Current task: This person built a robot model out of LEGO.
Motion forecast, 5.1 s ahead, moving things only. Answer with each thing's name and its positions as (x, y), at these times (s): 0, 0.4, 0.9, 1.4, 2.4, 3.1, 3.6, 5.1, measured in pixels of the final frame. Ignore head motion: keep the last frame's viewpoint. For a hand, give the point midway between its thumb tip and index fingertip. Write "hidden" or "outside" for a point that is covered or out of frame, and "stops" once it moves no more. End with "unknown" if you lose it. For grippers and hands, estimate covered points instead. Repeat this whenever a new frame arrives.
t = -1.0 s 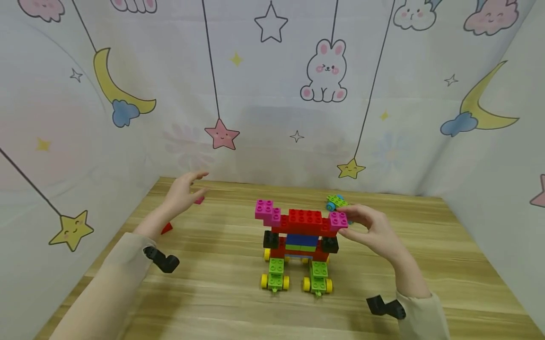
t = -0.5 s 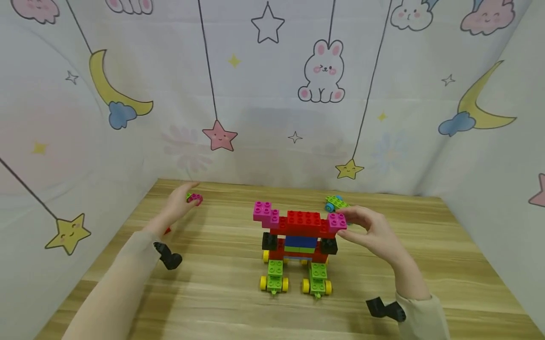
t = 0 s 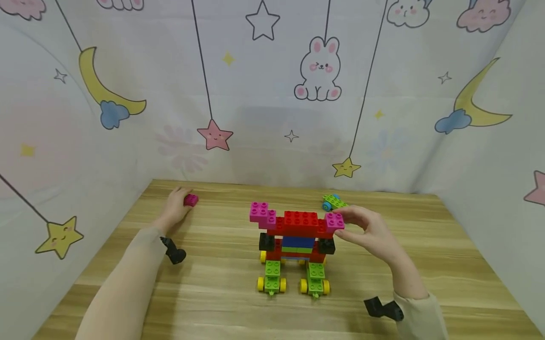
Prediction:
pink square LEGO brick: (191, 200) (192, 200) (192, 201) (198, 202) (209, 192) (241, 169) (291, 190) (341, 215)
left hand: (190, 197) (191, 197) (192, 199) (199, 200) (210, 190) (241, 168) (290, 189) (337, 214)

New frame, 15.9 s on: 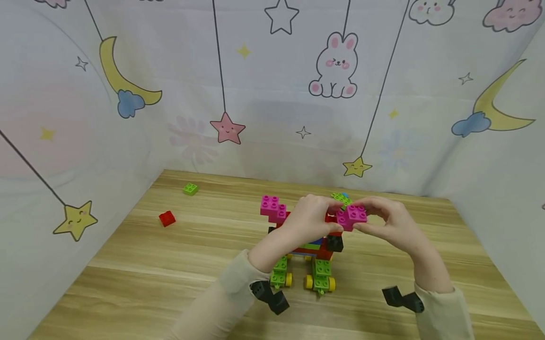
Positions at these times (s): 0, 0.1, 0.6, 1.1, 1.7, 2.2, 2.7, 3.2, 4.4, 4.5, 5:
red square LEGO brick: (167, 218) (167, 218) (167, 218) (167, 218) (167, 218) (167, 218) (167, 218) (166, 218) (166, 218) (166, 218) (173, 203)
left hand: (338, 216) (338, 216) (340, 206) (327, 201) (218, 178) (181, 193) (168, 201) (169, 212) (170, 216) (170, 216) (178, 199)

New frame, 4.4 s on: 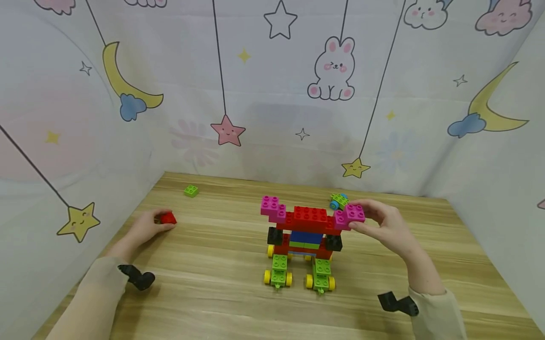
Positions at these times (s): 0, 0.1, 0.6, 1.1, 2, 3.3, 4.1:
red square LEGO brick: (168, 218) (168, 218) (175, 203) (206, 180) (282, 180) (309, 198) (312, 202)
left hand: (171, 217) (171, 217) (179, 200) (208, 179) (282, 179) (307, 196) (304, 202)
right hand: (343, 214) (343, 214) (343, 214) (343, 213) (335, 192) (308, 197) (311, 202)

